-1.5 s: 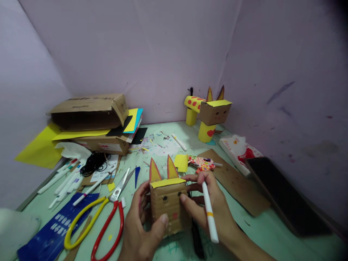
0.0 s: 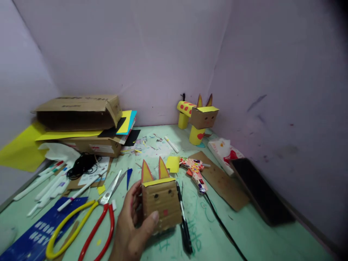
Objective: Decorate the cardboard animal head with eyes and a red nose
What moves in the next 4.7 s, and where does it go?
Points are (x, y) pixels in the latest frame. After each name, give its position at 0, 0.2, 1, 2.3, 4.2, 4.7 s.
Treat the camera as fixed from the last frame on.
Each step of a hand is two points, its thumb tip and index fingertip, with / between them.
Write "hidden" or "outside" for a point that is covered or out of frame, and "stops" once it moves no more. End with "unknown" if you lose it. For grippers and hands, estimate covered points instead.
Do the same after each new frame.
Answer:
cardboard animal head with pointed ears: (162, 203) (161, 201) (160, 204) (160, 204) hidden (173, 179)
white marker with red tip: hidden hidden (184, 206) (182, 209) hidden (197, 187)
white tissue: (59, 152) (59, 152) (59, 152) (59, 152) hidden (66, 156)
left hand: (156, 205)/(141, 182) (158, 207)/(141, 184) (161, 211)/(144, 186) (161, 209)/(143, 185) unknown

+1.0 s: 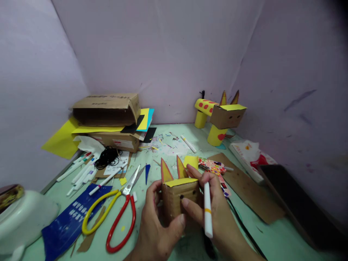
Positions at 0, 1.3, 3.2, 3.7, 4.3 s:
cardboard animal head with pointed ears: (181, 202) (181, 203) hidden (193, 179) (192, 182)
white marker with red tip: (208, 208) (206, 211) hidden (221, 190) (220, 192)

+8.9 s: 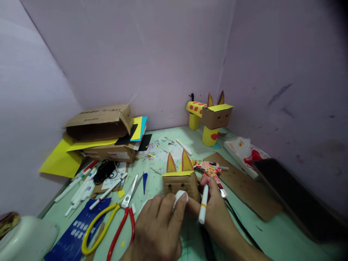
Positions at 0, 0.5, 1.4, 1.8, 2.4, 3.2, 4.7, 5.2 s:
cardboard animal head with pointed ears: (180, 187) (179, 189) (181, 190) (181, 190) (182, 187) (174, 187) hidden (170, 187)
white marker with red tip: (204, 203) (203, 205) (206, 202) (206, 204) (209, 199) (216, 194) hidden (245, 196)
white tissue: (180, 196) (174, 199) (169, 191) (171, 190) (117, 166) (74, 202) stops
left hand: (169, 214)/(183, 195) (169, 213)/(181, 201) (164, 205)/(175, 192) (166, 204)/(176, 190) (116, 175)/(120, 168) (173, 204)/(172, 186) unknown
right hand: (181, 196)/(201, 187) (181, 200)/(201, 187) (184, 195)/(201, 187) (184, 196)/(202, 188) (187, 187)/(201, 187) (197, 176)/(199, 176) unknown

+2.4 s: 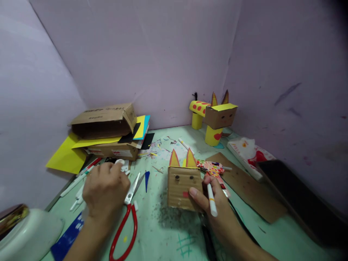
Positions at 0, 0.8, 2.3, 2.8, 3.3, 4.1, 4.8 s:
cardboard animal head with pointed ears: (184, 186) (176, 186) hidden (172, 185) (159, 174) (168, 192) (168, 192)
white marker with red tip: (212, 199) (219, 194) hidden (249, 196) (227, 207) (224, 216) (224, 212)
white tissue: (120, 164) (79, 197) stops
left hand: (119, 172)/(123, 166) (175, 203)/(174, 185) unknown
right hand: (190, 186)/(203, 187) (200, 175)/(202, 176) unknown

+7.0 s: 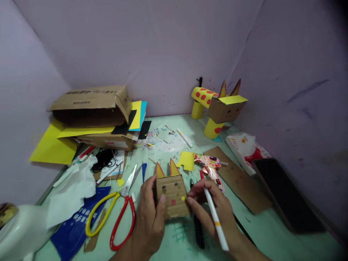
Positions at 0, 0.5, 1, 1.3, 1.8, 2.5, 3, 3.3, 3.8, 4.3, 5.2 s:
cardboard animal head with pointed ears: (171, 196) (170, 194) (171, 190) (171, 190) (171, 186) (171, 186) (171, 186) (171, 186) (171, 190) (172, 189) (173, 195)
white marker with red tip: (214, 215) (205, 213) (207, 211) (201, 214) (221, 204) (222, 214) (228, 215) (228, 212) (200, 209) (193, 197) (194, 201)
tiny yellow paper piece: (183, 199) (182, 196) (181, 193) (184, 197) (191, 206) (188, 206) (186, 206) (190, 203) (184, 196) (179, 191) (181, 196)
left hand: (160, 194)/(155, 176) (159, 193)/(155, 176) (156, 192)/(157, 178) (156, 195)/(160, 182) (183, 212)/(189, 212) (178, 203)/(188, 205) (181, 209)/(187, 208) (151, 182)/(150, 173) (171, 191)/(158, 174) (172, 188)/(159, 175) (176, 187)/(159, 173)
right hand: (189, 196)/(192, 192) (185, 195)/(186, 197) (187, 192)/(187, 193) (184, 195)/(186, 198) (193, 202)/(197, 193) (188, 210)/(201, 200) (187, 204)/(204, 201) (189, 200)/(205, 199) (183, 194)/(184, 194) (180, 193)/(189, 184) (181, 199)/(192, 184)

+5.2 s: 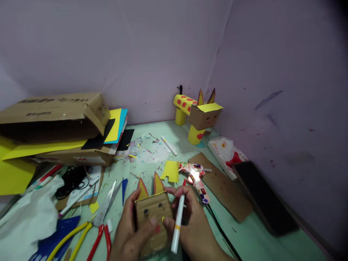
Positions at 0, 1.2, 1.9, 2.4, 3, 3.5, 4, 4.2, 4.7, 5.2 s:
cardboard animal head with pointed ears: (153, 220) (154, 218) (155, 220) (154, 219) (156, 216) (155, 219) (156, 217) (158, 215) stops
white marker with red tip: (178, 221) (183, 221) (220, 214) (196, 223) (194, 220) (193, 224) (205, 218) (213, 214) (218, 211) (219, 218)
tiny yellow paper piece: (163, 219) hidden (165, 221) (165, 221) (166, 218) (164, 221) (166, 218) (155, 220) (122, 208) hidden
left hand: (157, 208)/(141, 189) (163, 216)/(144, 191) (160, 218)/(144, 190) (159, 217)/(144, 190) (163, 218)/(143, 188) (164, 217)/(142, 190) (162, 216)/(141, 190) (152, 218)/(140, 189) (124, 204)/(123, 197) (160, 246)/(152, 193)
right hand: (163, 222)/(176, 200) (165, 224)/(178, 201) (193, 199)/(180, 209) (170, 215)/(173, 204) (168, 218)/(175, 207) (165, 220)/(175, 210) (175, 203)/(181, 195) (182, 194)/(186, 189) (184, 193)/(189, 191) (193, 200)/(180, 207)

